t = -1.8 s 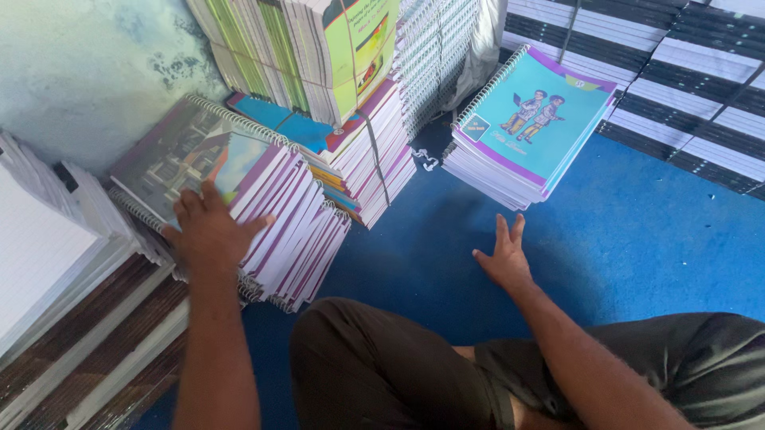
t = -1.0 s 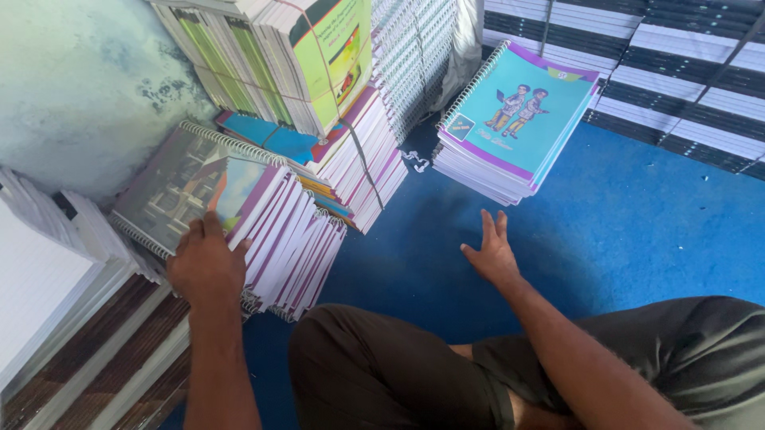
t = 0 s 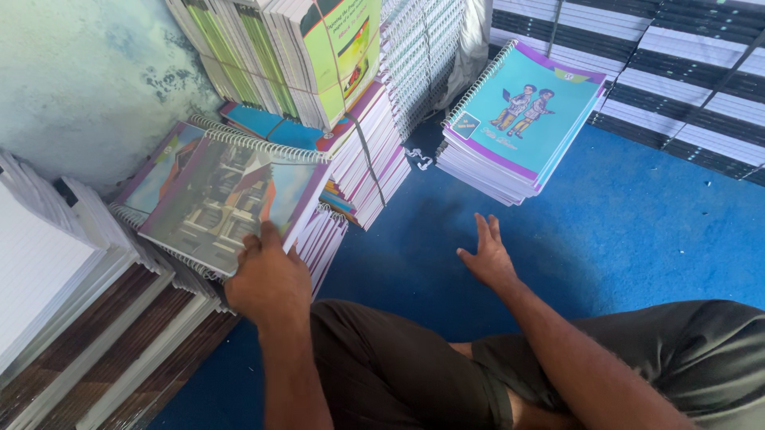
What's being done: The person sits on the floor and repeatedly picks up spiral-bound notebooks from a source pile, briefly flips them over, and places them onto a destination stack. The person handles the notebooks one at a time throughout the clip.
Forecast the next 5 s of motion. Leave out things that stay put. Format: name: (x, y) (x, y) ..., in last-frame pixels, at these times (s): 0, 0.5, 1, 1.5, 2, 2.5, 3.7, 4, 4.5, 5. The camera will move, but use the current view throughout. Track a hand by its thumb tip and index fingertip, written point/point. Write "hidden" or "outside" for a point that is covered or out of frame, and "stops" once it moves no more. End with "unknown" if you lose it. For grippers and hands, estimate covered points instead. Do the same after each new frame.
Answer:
purple spiral notebook with house cover: (235, 203) (241, 210) (264, 209) (310, 211) (358, 219) (369, 211) (416, 212) (417, 214) (511, 141) (527, 139)
left hand: (291, 251)/(264, 226) (302, 248)/(287, 236) (341, 261)/(321, 244) (231, 278)/(254, 243) (309, 261)/(307, 237) (324, 264)/(324, 243) (381, 269)/(367, 236) (396, 269)/(382, 236) (458, 314)/(463, 283) (461, 328)/(467, 293)
right hand: (460, 251)/(480, 212) (423, 259)/(437, 229) (339, 232)/(328, 235) (389, 214)/(384, 191) (458, 223)/(439, 203) (440, 259)/(422, 236) (447, 248)/(449, 215) (429, 259)/(423, 231) (544, 160)/(520, 151) (523, 191)/(527, 174)

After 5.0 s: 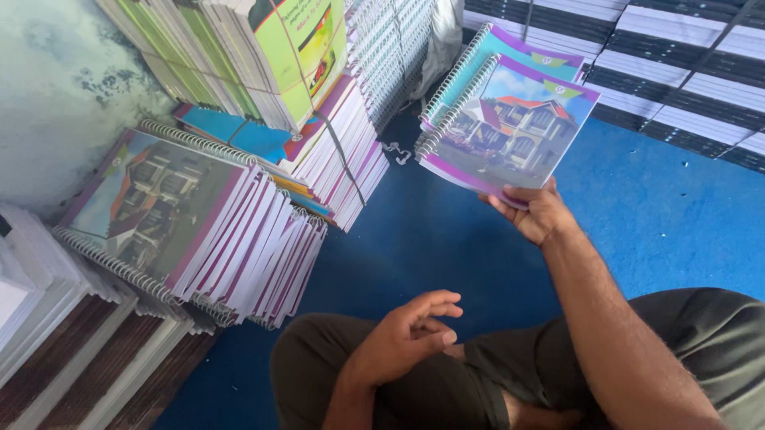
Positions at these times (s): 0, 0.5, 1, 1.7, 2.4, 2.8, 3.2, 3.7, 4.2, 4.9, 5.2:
purple spiral notebook with house cover: (509, 130) (512, 124) (513, 117) (522, 100) (518, 111) stops
purple spiral notebook with house cover: (152, 209) (152, 209) (152, 209) (152, 209) (152, 209) (152, 209) (152, 209) (148, 217) (145, 217) (154, 207) (173, 225)
left hand: (449, 337)/(454, 297) (458, 342)/(461, 303) (454, 339)/(455, 301) (456, 338)/(457, 300) (202, 272)/(188, 287) (156, 291)/(176, 298) (166, 284)/(165, 291) (154, 286)/(165, 287) (166, 272)/(174, 285) (188, 255)/(192, 269) (213, 277)/(208, 282)
right hand: (508, 185)/(511, 166) (508, 183)/(542, 155) (497, 189)/(554, 149) (505, 173)/(537, 135) (496, 205)/(560, 173) (482, 224)/(529, 195) stops

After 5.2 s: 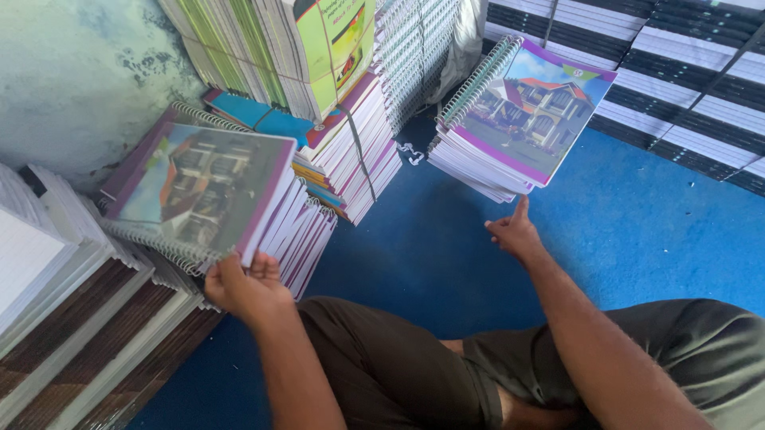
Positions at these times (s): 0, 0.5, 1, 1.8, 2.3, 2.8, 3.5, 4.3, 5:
purple spiral notebook with house cover: (202, 190) (212, 196) (227, 207) (283, 211) (309, 178) (387, 173) (424, 190) (482, 152) (515, 143)
left hand: (231, 247)/(225, 253) (253, 239)/(261, 231) (274, 257)/(250, 248) (334, 278)/(308, 259) (371, 286)/(361, 265) (410, 299)/(411, 281) (419, 294)/(413, 271) (428, 293)/(389, 244) (427, 288)/(401, 247)
right hand: (488, 224)/(531, 198) (482, 231)/(503, 201) (480, 230)/(502, 199) (478, 226)/(502, 194) (473, 218)/(478, 201) (507, 207)/(466, 211) (494, 233)/(477, 207) (526, 204)/(521, 173) (535, 188)/(538, 170)

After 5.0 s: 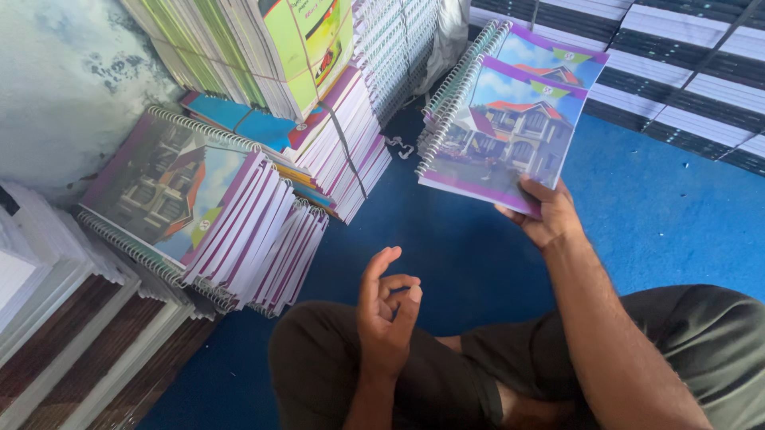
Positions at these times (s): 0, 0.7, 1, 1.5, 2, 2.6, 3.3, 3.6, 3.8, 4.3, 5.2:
purple spiral notebook with house cover: (504, 134) (520, 125) (535, 106) (541, 95) (536, 92) (527, 98) stops
purple spiral notebook with house cover: (167, 190) (167, 190) (167, 190) (167, 190) (167, 190) (167, 190) (167, 190) (168, 193) (171, 200) (200, 214) (258, 229)
left hand: (417, 289)/(389, 249) (422, 289)/(402, 251) (421, 290)/(402, 252) (423, 291)/(409, 259) (403, 283)/(387, 253) (239, 234)/(193, 220) (262, 228)/(183, 198) (259, 230)/(192, 203) (244, 225)/(195, 208) (275, 237)/(260, 227) (346, 250)/(329, 237)
right hand: (527, 180)/(530, 160) (525, 179)/(515, 176) (523, 183)/(524, 175) (526, 174)/(557, 144) (514, 176)/(568, 140) (490, 204)/(525, 167) (491, 208)/(525, 178) (491, 208)/(522, 179) (490, 208)/(522, 181) (487, 210)/(517, 185) (340, 241)/(335, 204)

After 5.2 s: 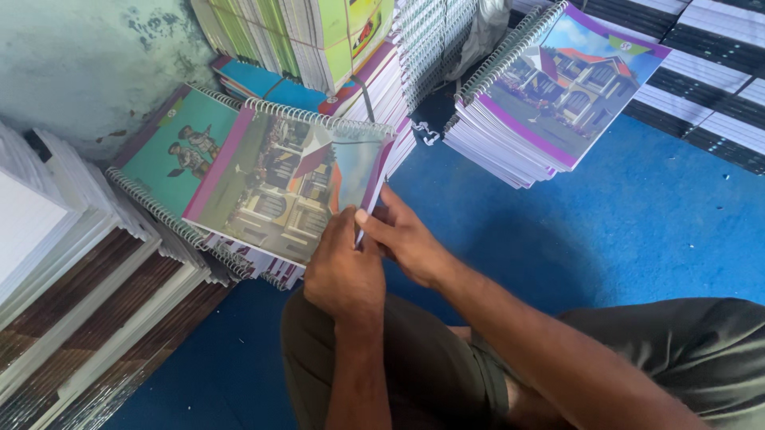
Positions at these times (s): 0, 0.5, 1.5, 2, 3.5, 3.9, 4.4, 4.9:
purple spiral notebook with house cover: (290, 186) (303, 191) (458, 224) (407, 191) (530, 116) (536, 107) (541, 109) (549, 108)
left hand: (366, 224)/(350, 210) (302, 224)/(253, 215) (371, 269)/(382, 233) (362, 246)/(354, 210) (425, 259)/(419, 218) (434, 257)/(430, 219) (526, 160)/(519, 94) (486, 174)/(451, 123)
right hand: (362, 214)/(357, 180) (383, 208)/(379, 168) (555, 176)/(525, 135) (522, 197)/(445, 193) (567, 138)/(546, 121) (560, 165)/(570, 125) (563, 162)/(566, 126) (570, 158)/(596, 133)

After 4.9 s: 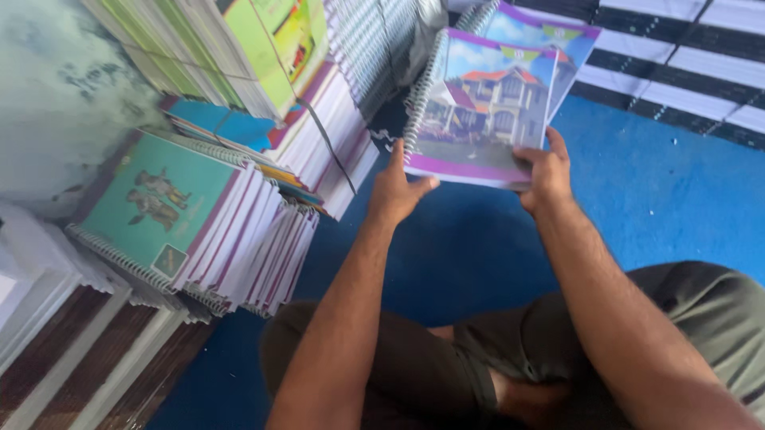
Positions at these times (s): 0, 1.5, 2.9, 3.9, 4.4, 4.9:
purple spiral notebook with house cover: (482, 110) (487, 114) (489, 112) (492, 105) (496, 101) (497, 95)
left hand: (439, 179)/(398, 135) (436, 161)/(407, 125) (438, 160)/(406, 125) (434, 148)/(412, 114) (435, 145)/(414, 112) (435, 132)/(418, 98)
right hand: (518, 152)/(541, 124) (493, 179)/(528, 141) (490, 178)/(533, 138) (489, 171)/(536, 133) (492, 165)/(543, 131) (495, 156)/(534, 137)

